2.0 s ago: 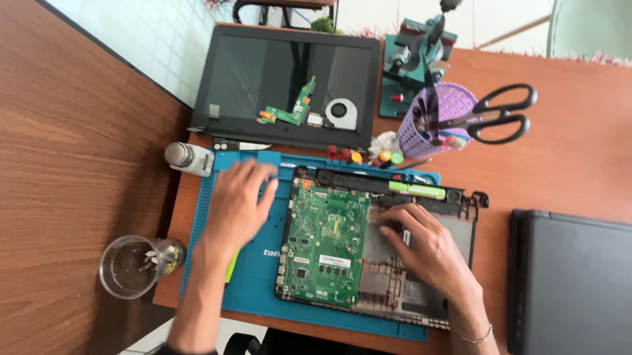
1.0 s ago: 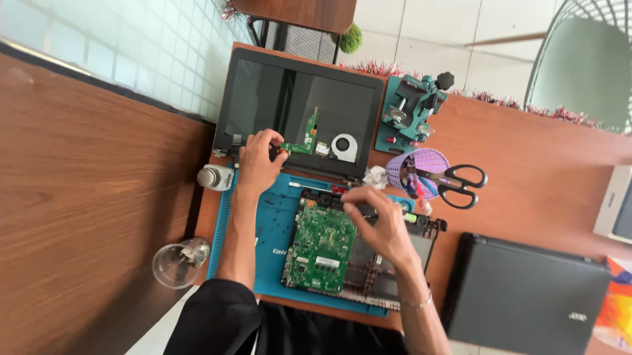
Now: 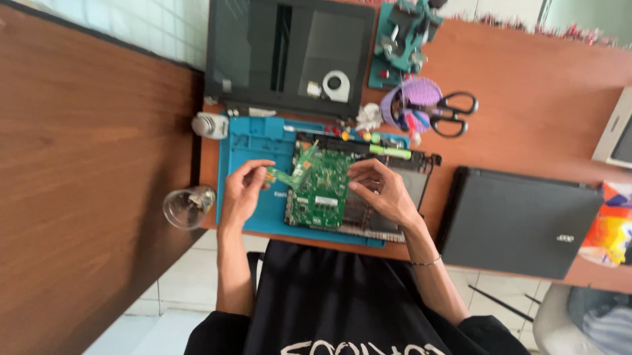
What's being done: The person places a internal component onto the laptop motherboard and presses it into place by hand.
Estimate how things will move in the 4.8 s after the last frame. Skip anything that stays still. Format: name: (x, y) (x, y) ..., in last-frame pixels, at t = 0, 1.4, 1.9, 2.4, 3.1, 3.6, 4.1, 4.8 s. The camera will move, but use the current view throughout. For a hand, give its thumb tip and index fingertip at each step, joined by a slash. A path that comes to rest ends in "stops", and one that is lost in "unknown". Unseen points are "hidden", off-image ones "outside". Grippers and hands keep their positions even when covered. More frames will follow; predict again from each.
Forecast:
L-shaped green circuit board: (296, 177) (372, 200) (382, 204) (381, 212) (383, 216) stops
left hand: (265, 168)/(272, 165) (342, 209)/(338, 205) (345, 210)/(349, 205) (344, 217)/(344, 209) (347, 217)/(347, 211) (346, 216)/(347, 210) (331, 215)/(343, 216) (338, 210)/(343, 216)
right hand: (350, 185)/(350, 167) (383, 214)/(384, 181) (393, 218)/(393, 190) (384, 233)/(388, 197) (385, 235)/(390, 202) stops

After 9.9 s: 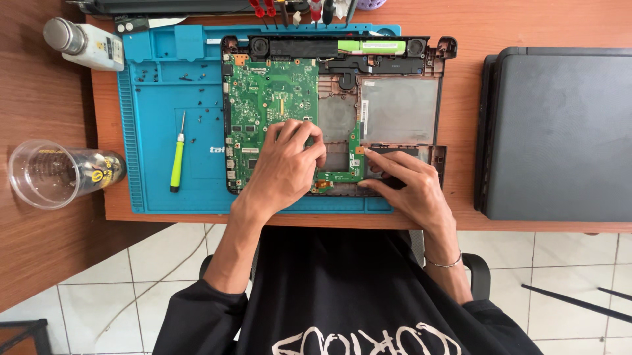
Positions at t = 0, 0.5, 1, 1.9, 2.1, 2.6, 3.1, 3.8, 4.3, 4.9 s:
left hand: (313, 158)/(315, 163) (314, 158)/(315, 163) (314, 156)/(314, 164) (312, 159)/(314, 164) (312, 158)/(314, 164) (302, 157)/(314, 151) (288, 178)/(299, 171) (300, 200)/(313, 187) (301, 203)/(315, 185) (305, 205)/(318, 186)

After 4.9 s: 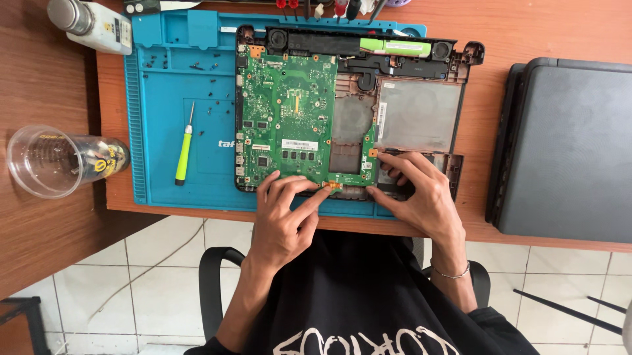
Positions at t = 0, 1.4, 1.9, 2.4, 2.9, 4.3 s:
left hand: (312, 207)/(328, 189) (312, 207)/(323, 191) (305, 200)/(316, 186) (306, 196)/(316, 182) (309, 200)/(325, 180) (305, 190)/(313, 183)
right hand: (371, 188)/(376, 151) (368, 188)/(380, 152) (334, 196)/(334, 184) (334, 192)/(336, 183) (336, 192)/(338, 184) (335, 191)/(331, 182)

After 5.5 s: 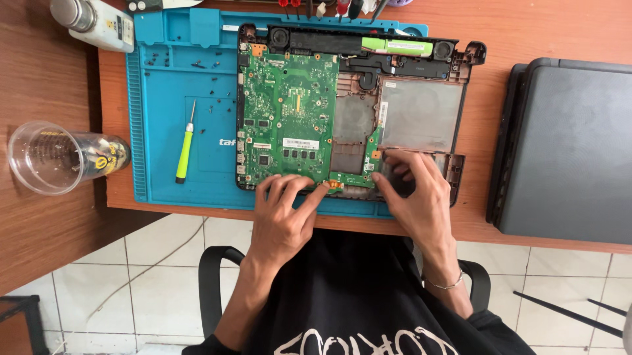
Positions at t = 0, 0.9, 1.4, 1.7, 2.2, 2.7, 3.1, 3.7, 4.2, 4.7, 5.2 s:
left hand: (312, 203)/(325, 185) (318, 210)/(331, 186) (319, 209)/(331, 183) (319, 209)/(330, 184) (321, 209)/(331, 183) (330, 209)/(334, 183) (324, 208)/(328, 184) (326, 210)/(331, 188) (323, 207)/(325, 186) (328, 210)/(325, 185) (329, 213)/(327, 186)
right hand: (375, 175)/(390, 151) (375, 176)/(380, 151) (377, 179)/(384, 154) (378, 180)/(387, 149) (378, 181)/(386, 146) (378, 181)/(381, 147) (380, 183)/(382, 156) (378, 183)/(381, 157) (379, 183)/(381, 157) (378, 183)/(381, 157) (381, 182)/(384, 162)

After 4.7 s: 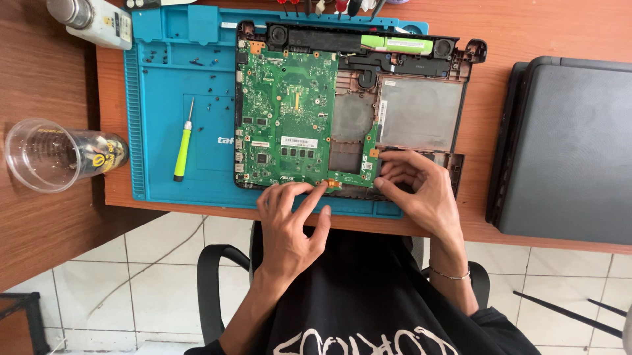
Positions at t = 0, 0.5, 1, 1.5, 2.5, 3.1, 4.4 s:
left hand: (327, 210)/(324, 185) (328, 212)/(326, 186) (327, 214)/(326, 188) (319, 207)/(323, 185) (320, 191)/(318, 182) (321, 190)/(323, 183) (332, 215)/(326, 185)

